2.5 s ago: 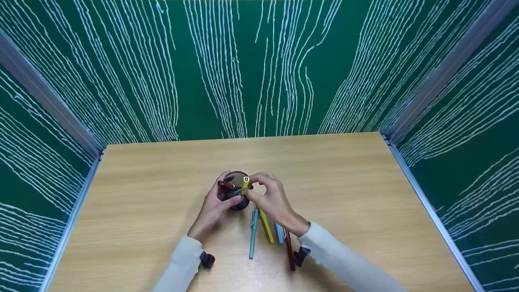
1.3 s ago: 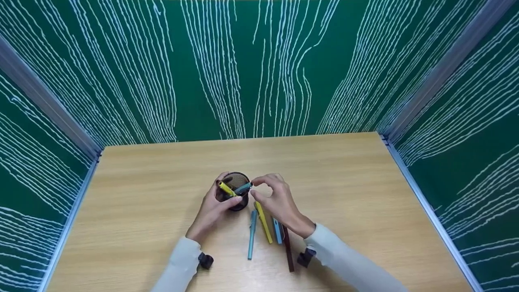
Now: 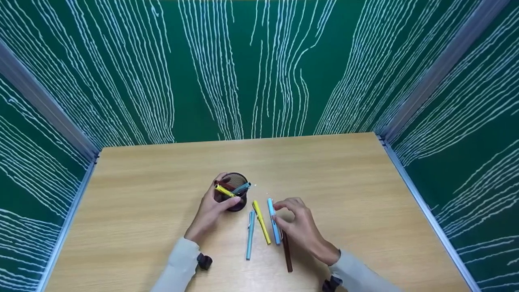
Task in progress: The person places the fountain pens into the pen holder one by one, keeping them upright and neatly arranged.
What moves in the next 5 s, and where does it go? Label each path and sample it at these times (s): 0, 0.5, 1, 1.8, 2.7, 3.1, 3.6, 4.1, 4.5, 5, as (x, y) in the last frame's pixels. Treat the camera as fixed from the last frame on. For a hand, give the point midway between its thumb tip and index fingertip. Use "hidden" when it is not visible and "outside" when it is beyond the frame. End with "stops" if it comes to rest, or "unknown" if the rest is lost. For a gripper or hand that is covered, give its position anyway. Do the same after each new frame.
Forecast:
dark red fountain pen: (286, 247) (286, 247) (286, 246) (288, 244) (302, 230) (302, 230) (303, 230) (306, 219) (303, 210) (296, 196)
right hand: (283, 210) (286, 225) (291, 228) (294, 228) (304, 223) (304, 223) (303, 224) (309, 215) (309, 207) (302, 194)

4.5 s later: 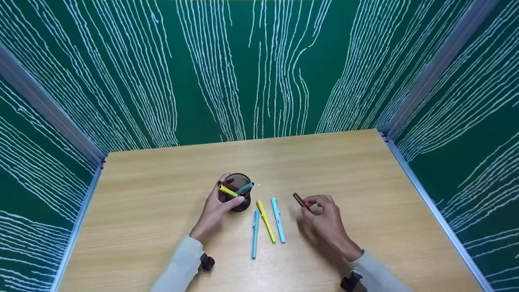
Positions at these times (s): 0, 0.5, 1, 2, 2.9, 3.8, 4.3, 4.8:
dark red fountain pen: (307, 208) (299, 194) (291, 188) (277, 177) (267, 169) (254, 173) (252, 177) (251, 178)
right hand: (312, 205) (305, 192) (298, 180) (287, 170) (279, 162) (267, 168) stops

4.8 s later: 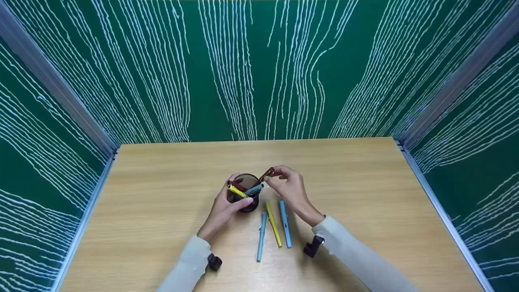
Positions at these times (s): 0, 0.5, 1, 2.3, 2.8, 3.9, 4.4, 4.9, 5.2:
dark red fountain pen: (261, 180) (246, 180) stops
right hand: (276, 174) (281, 174) (289, 181) (296, 204) (295, 210) (294, 212) stops

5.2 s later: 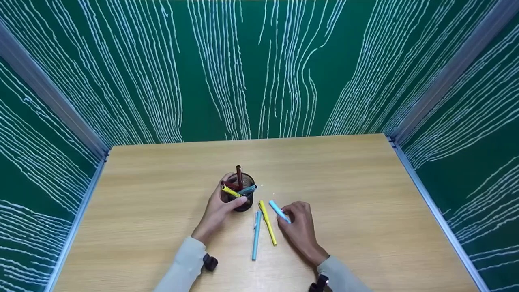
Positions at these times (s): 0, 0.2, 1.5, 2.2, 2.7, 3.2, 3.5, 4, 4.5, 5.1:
light blue fountain pen: (287, 219) (287, 219) (287, 219) (288, 218) (293, 209) (299, 204) (298, 200) (299, 192) (298, 184) (292, 179)
right hand: (290, 212) (290, 212) (290, 212) (291, 211) (301, 202) (309, 197) (311, 195) (312, 187) (311, 179) (306, 173)

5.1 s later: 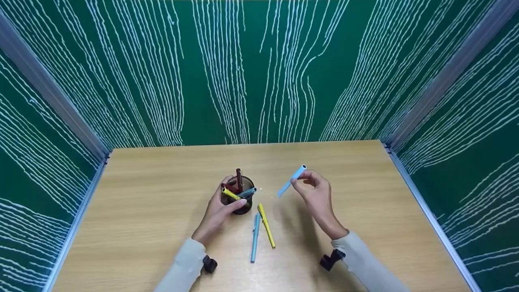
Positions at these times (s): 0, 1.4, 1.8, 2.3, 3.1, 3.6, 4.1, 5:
light blue fountain pen: (291, 182) (278, 174) (273, 173) (267, 173) (258, 180) (256, 183) (237, 187) (237, 187)
right hand: (305, 177) (290, 169) (285, 168) (278, 169) (271, 176) (270, 178) (273, 178) (276, 193)

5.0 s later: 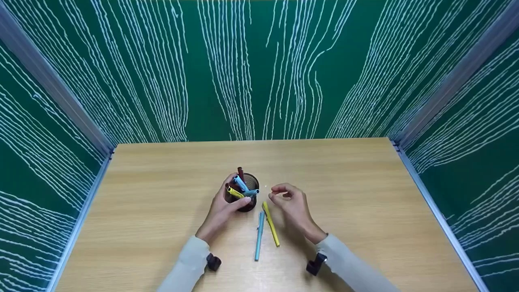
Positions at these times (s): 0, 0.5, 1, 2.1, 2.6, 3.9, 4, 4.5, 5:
yellow fountain pen: (271, 224) (271, 224) (271, 224) (276, 224) (278, 223) (292, 207) (292, 205) (293, 203) (291, 197)
right hand: (281, 191) (282, 201) (280, 208) (284, 211) (282, 212) (296, 202) (298, 200) (301, 194) (304, 191)

